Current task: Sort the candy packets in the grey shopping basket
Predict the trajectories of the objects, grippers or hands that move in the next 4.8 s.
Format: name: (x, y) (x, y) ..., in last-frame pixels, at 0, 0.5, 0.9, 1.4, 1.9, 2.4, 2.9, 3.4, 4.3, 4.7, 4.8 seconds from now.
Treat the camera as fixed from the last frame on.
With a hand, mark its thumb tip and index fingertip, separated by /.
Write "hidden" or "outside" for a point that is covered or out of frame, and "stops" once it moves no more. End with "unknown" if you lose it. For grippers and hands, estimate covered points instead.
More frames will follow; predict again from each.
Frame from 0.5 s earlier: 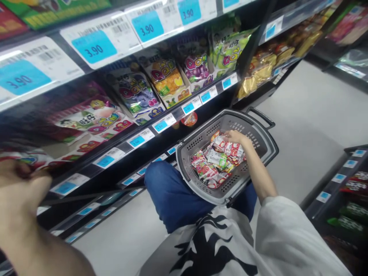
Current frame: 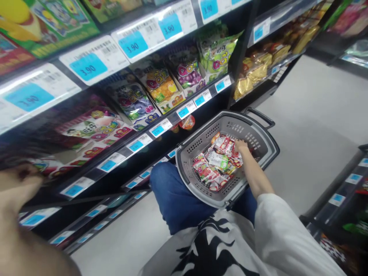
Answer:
red and white strawberry candy packet: hidden hidden (206, 151) (197, 147) (206, 149) (206, 151) (205, 148) (206, 149) (203, 156) (116, 167) (111, 165)

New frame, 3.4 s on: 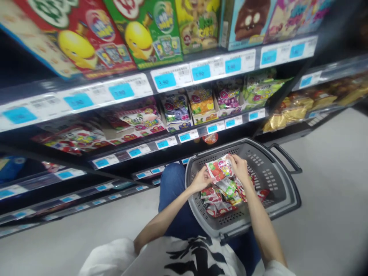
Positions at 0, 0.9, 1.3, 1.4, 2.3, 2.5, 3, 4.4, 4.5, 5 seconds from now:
red and white strawberry candy packet: (220, 169) (216, 174) (144, 156) (141, 153) (114, 126) (119, 124) (125, 128) stops
left hand: (216, 180)/(212, 171) (219, 189)/(212, 160) (169, 162)/(139, 146) unknown
right hand: (229, 157)/(227, 159) (216, 167)/(213, 166) (217, 165)/(213, 166) (215, 167)/(211, 168) (210, 172)/(212, 177) (209, 174)/(212, 178) (209, 176)/(212, 178) (209, 178)/(209, 179) stops

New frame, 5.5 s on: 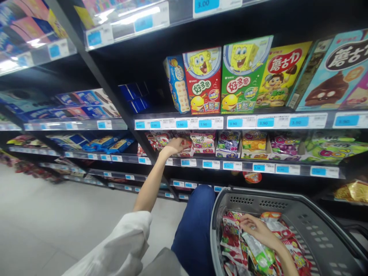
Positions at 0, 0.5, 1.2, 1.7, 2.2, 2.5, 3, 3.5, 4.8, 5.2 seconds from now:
left hand: (188, 145)/(186, 148) (187, 149)/(186, 144) (186, 145)/(184, 142) (186, 146)/(186, 136) (185, 139)/(184, 138) (198, 170)/(198, 173) (232, 234)/(234, 234) (233, 229)/(234, 230) (236, 228)/(235, 230) (240, 218)/(243, 201)
right hand: (241, 224)/(240, 224) (240, 225)/(239, 225) (241, 226)/(240, 225) (241, 228)/(239, 225) (242, 229)/(240, 226) (241, 230)/(240, 226) (245, 234)/(245, 230) (276, 233)/(280, 231) (270, 221)/(272, 221) (259, 207)/(261, 208)

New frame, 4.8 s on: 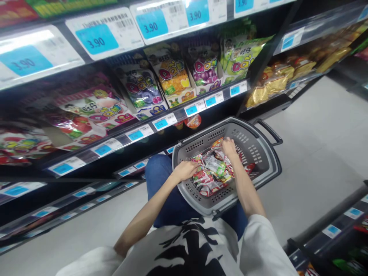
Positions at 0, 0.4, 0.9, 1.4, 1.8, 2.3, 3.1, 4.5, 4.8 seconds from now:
dark red candy packet: (20, 143) (20, 143) (20, 143) (20, 143) (20, 143) (20, 143) (5, 138) (3, 141) (1, 142)
red and white fruit candy packet: hidden (202, 150) (202, 147) (200, 146) (199, 143) (206, 139) stops
left hand: (197, 169)/(197, 170) (196, 160)/(194, 146) (194, 158)/(190, 150) (193, 156)/(189, 150) (193, 155)/(188, 149) (160, 154)/(162, 153) (52, 148)/(53, 139) (45, 153)/(55, 149) (45, 159)/(54, 152)
right hand: (218, 146)/(219, 145) (207, 143)/(208, 143) (209, 139)/(212, 139) (209, 138)/(215, 140) (200, 147)/(200, 143) (204, 140)/(205, 137) stops

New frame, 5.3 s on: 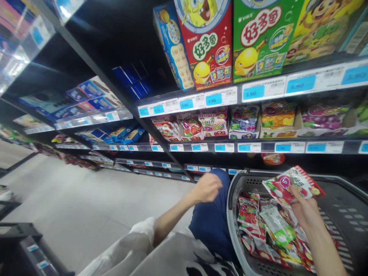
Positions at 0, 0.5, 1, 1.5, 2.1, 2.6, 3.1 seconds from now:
red and white fruit candy packet: (293, 186) (322, 192) (325, 197) outside outside outside outside
grey shopping basket: (298, 228) (298, 228) (298, 228) (311, 258) outside outside outside
left hand: (217, 188)/(222, 189) (251, 242)/(250, 241) (250, 254)/(245, 250) outside/(238, 275) outside outside outside
right hand: (288, 186)/(288, 182) (323, 188)/(317, 187) (341, 196)/(323, 193) outside/(367, 234) outside outside outside

